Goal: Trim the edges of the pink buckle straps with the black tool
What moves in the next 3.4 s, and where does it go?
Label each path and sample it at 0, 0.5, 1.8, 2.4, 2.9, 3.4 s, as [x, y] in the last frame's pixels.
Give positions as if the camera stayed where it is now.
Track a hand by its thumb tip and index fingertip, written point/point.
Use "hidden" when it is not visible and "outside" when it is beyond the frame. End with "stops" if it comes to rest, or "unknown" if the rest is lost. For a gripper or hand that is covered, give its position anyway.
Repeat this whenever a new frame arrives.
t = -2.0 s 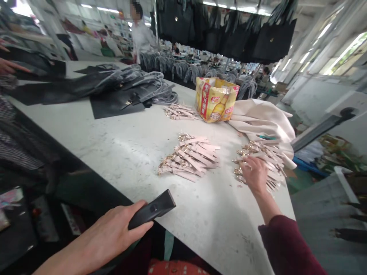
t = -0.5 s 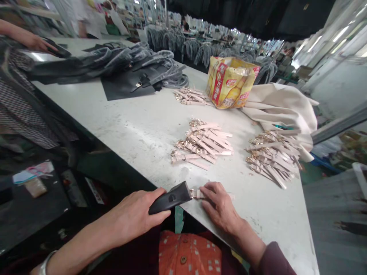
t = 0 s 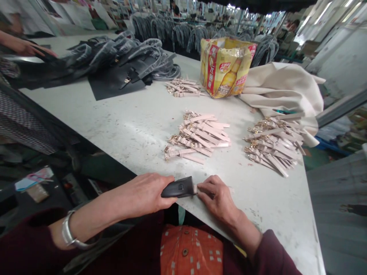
black electric trimmer: [177, 188] [177, 188] [176, 188] [182, 185] [197, 188] [193, 183]
pink buckle strap: [202, 190] [203, 188] [201, 190] [205, 188] [211, 188] [209, 188]
left hand: [172, 199]/[167, 200] [172, 199]/[167, 200] [173, 196]/[168, 197] [178, 194]/[171, 196] [193, 196]/[187, 193] [189, 191]/[184, 190]
right hand: [199, 192]/[195, 191] [201, 185]/[199, 190] [207, 193]/[200, 193] [212, 192]/[205, 191] [213, 193]/[205, 177] [213, 189]/[207, 174]

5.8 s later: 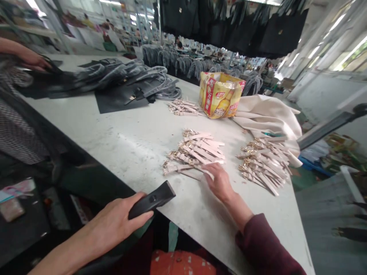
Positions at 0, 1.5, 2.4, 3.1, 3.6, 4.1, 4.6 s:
black electric trimmer: hidden [165, 211] [163, 207] [160, 212] [158, 214] [154, 214] [143, 212]
pink buckle strap: [194, 168] [182, 169] stops
pink buckle strap: hidden [196, 207] [192, 204] [193, 209] [190, 208] [186, 205] [179, 169]
right hand: [206, 171]/[201, 168] [200, 214]/[193, 207] [199, 208]/[194, 209] [198, 199]/[200, 205] [192, 210]/[188, 210] [190, 208]/[188, 216] [181, 179]/[183, 185]

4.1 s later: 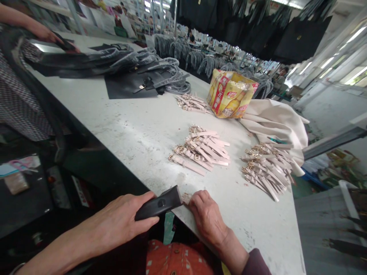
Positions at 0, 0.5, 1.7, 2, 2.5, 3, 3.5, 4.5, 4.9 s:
black electric trimmer: [159, 204] [149, 200] [166, 187] [155, 181] [171, 193] [181, 194] [181, 193] [179, 192] [181, 190]
pink buckle strap: [189, 199] [188, 163] [192, 190] [183, 180] [193, 198] [196, 200] stops
left hand: [156, 217]/[151, 215] [145, 215]/[145, 210] [161, 197]/[154, 198] [151, 194]/[147, 190] [166, 206]/[159, 206] [175, 202]/[170, 202] [175, 200]/[171, 200] [174, 199]/[169, 199] [178, 197]/[171, 196]
right hand: [193, 203]/[191, 210] [189, 173]/[191, 179] [193, 196]/[195, 201] [181, 185]/[183, 189] [198, 202]/[196, 207] [199, 195]/[198, 200] [198, 201]/[194, 199] [206, 196]/[202, 191] [202, 203]/[198, 202]

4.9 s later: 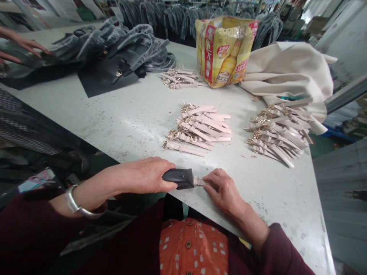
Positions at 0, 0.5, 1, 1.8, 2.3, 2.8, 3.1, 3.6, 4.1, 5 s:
black electric trimmer: [178, 178] [181, 174] [189, 177] [197, 180] [188, 178] [189, 180] [195, 181] [192, 183] [183, 171] [176, 170]
pink buckle strap: [200, 182] [203, 182] [206, 184] [208, 182] [203, 183] [202, 184] [207, 182] [204, 183] [202, 182] [201, 181]
left hand: [175, 186]/[169, 186] [176, 181]/[168, 183] [183, 186]/[178, 183] [190, 185]/[184, 181] [180, 183]/[175, 182] [182, 188]/[179, 185] [188, 189]/[185, 184] [187, 194]/[182, 189] [178, 179]/[171, 181] [175, 179]/[166, 179]
right hand: [205, 184]/[202, 184] [207, 185]/[205, 183] [207, 187]/[208, 184] [210, 185]/[208, 187] [210, 184]/[209, 186] [209, 184]/[207, 186] [210, 184]/[209, 186] [210, 183]/[209, 186] [211, 182]/[209, 185] [209, 181]/[204, 182]

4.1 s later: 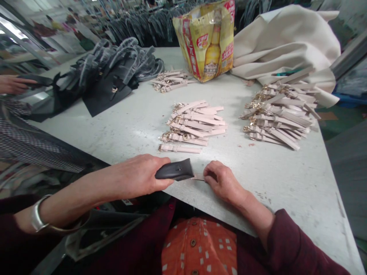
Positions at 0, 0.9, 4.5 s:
black electric trimmer: [175, 170] [170, 170] [153, 195]
pink buckle strap: [200, 178] [197, 178] [170, 152]
left hand: [169, 179]/[164, 182] [168, 179]/[162, 180] [149, 208]/[150, 206]
right hand: [209, 178]/[206, 180] [207, 176]/[202, 178] [186, 154]/[185, 156]

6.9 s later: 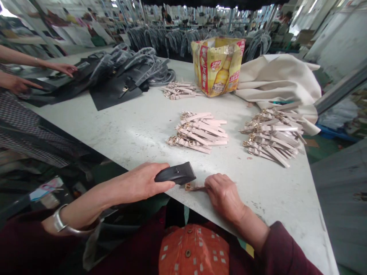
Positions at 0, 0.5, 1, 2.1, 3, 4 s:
black electric trimmer: [175, 174] [174, 197] [176, 194] [175, 194] [184, 191] [198, 185]
pink buckle strap: [198, 188] [201, 194] [200, 194] [204, 192] [208, 192] [217, 192]
left hand: [173, 184]/[166, 187] [169, 208]/[165, 207] [170, 205]/[167, 206] [168, 204]/[164, 206] [179, 200]/[176, 202] [193, 195]/[187, 194]
right hand: [210, 187]/[206, 192] [206, 195]/[204, 199] [204, 196]/[199, 197] [201, 187]/[201, 191] [211, 195]/[207, 193] [213, 196]/[208, 178]

